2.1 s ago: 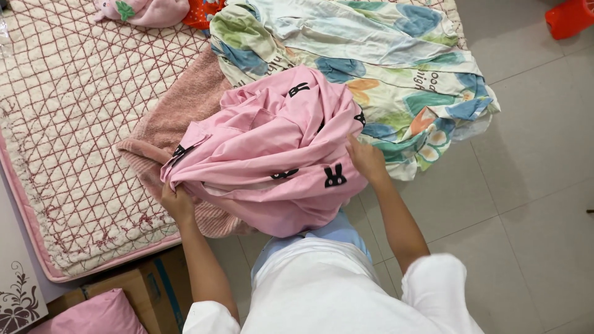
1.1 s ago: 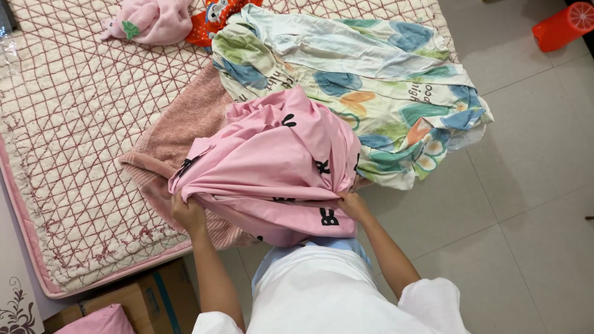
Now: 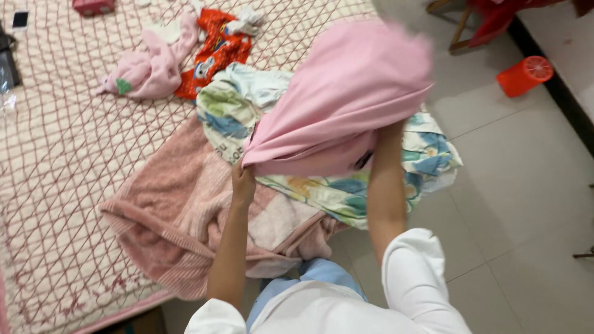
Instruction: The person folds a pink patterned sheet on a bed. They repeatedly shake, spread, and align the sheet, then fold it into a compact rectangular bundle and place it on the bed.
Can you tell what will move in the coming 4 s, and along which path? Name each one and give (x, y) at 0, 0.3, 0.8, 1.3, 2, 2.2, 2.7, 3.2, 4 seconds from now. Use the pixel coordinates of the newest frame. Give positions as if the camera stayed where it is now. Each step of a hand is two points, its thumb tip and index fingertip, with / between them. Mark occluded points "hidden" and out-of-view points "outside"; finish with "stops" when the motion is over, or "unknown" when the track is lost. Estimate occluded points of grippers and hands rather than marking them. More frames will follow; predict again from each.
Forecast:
pink sheet with black rabbit print: (345, 100) (392, 69) (332, 164) (342, 151) (339, 162) (319, 94) (313, 154) (287, 165) (298, 165)
left hand: (249, 159)/(255, 150) (257, 128)/(261, 122) (231, 182)/(228, 180) (255, 125)/(253, 125) (275, 148)/(270, 147) (243, 85)/(234, 76) (211, 174)/(207, 175) (155, 193)/(154, 192) (228, 224)/(221, 215)
right hand: (358, 134)/(370, 125) (414, 121)/(419, 115) (392, 224)/(394, 221) (411, 183)/(415, 178) (391, 201)/(394, 202) (452, 169)/(450, 168) (398, 250)/(400, 243) (345, 241)/(355, 232) (238, 237)/(236, 237)

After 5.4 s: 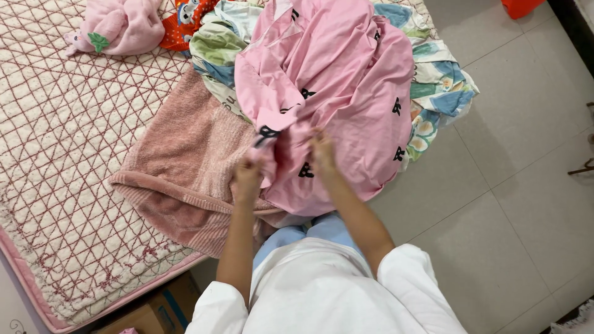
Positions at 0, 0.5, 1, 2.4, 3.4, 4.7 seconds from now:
pink sheet with black rabbit print: (325, 107) (314, 118) (325, 109) (460, 27) outside outside
left hand: (265, 154)/(263, 157) (167, 173)/(161, 179) (387, 181)/(382, 151) (487, 55)/(480, 54) outside outside
right hand: (308, 137)/(310, 131) (471, 104)/(480, 95) (442, 143)/(447, 133) outside outside outside

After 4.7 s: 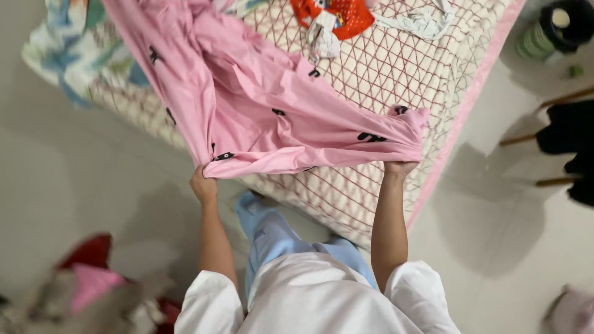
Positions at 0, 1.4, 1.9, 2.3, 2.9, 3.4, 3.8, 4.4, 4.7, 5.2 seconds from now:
pink sheet with black rabbit print: (251, 107) (393, 206) (434, 207) (394, 204) (443, 206) (443, 207) (406, 211) (399, 230) (388, 209) (355, 165)
left hand: (212, 170)/(208, 164) (364, 248)/(354, 233) (332, 312)/(327, 299) (335, 304)/(331, 289) (380, 239)/(367, 224) (362, 278)/(363, 263) (354, 276)/(356, 260) (332, 297)/(335, 284) (335, 285)/(334, 275) (315, 247)/(313, 243)
right hand: (421, 126)/(410, 123) (536, 248)/(521, 240) (578, 293)/(570, 278) (538, 314)/(538, 308) outside outside outside outside outside (527, 135)/(526, 128)

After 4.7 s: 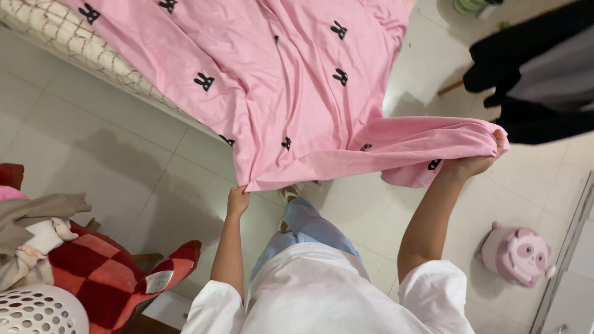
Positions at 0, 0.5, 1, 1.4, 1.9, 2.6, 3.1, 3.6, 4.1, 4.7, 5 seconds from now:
pink sheet with black rabbit print: (283, 88) (256, 46) (209, 4) outside outside outside outside outside outside outside outside
left hand: (249, 188)/(250, 181) (229, 150)/(229, 149) (93, 106)/(94, 104) (16, 37)/(19, 35) outside outside outside outside outside outside outside
right hand: (499, 139)/(498, 129) outside outside outside outside outside outside outside outside outside outside

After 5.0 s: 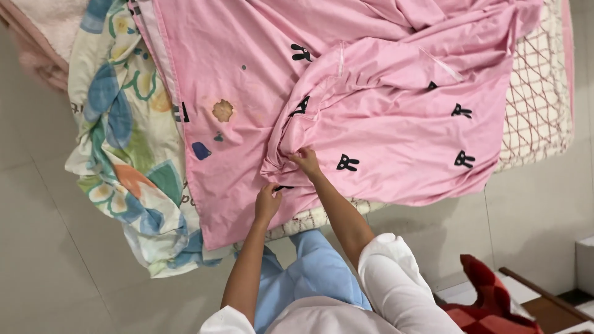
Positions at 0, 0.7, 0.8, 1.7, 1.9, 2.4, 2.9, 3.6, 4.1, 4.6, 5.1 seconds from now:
pink sheet with black rabbit print: (343, 107) (357, 83) (355, 80) (336, 107) (334, 111) (350, 106) (370, 77) (391, 88) (428, 99) (574, 118) outside
left hand: (280, 192)/(276, 183) (251, 131)/(243, 131) (238, 132)/(234, 131) (213, 142)/(220, 131) (215, 147)/(230, 138) (224, 125)/(233, 126) (497, 65)/(506, 67) (506, 200)/(501, 207) (525, 210)/(533, 195) outside (586, 183)/(593, 158)
right hand: (291, 151)/(294, 147) (250, 122)/(249, 116) (258, 128)/(256, 121) (425, 195)/(424, 192) (398, 218)/(398, 218) (406, 212)/(413, 207) (570, 192)/(558, 185) (471, 251)/(462, 244) (520, 239)/(561, 231) outside outside

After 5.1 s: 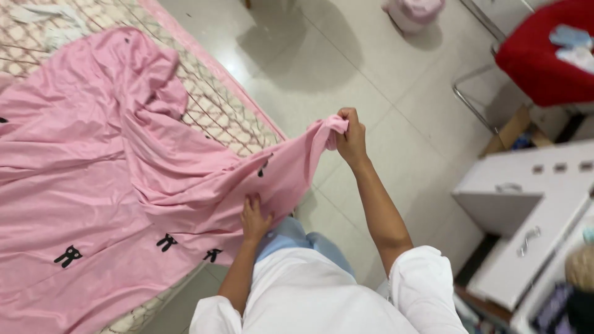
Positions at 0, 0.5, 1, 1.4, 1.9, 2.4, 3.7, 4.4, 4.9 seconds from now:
pink sheet with black rabbit print: (125, 176) (147, 162) (253, 151) (256, 164) (273, 119) (268, 131) (43, 262) outside outside
left hand: (273, 212)/(256, 192) (290, 144)/(271, 143) (351, 108)/(343, 100) (372, 129)/(364, 121) (362, 96)/(352, 92) (347, 121)/(342, 119) outside outside outside
right hand: (337, 121)/(340, 118) (305, 66)/(298, 58) (352, 81)/(342, 76) (339, 113)/(331, 111) (351, 2)/(344, 3) (336, 26)/(332, 22) (123, 227)/(115, 226) outside outside

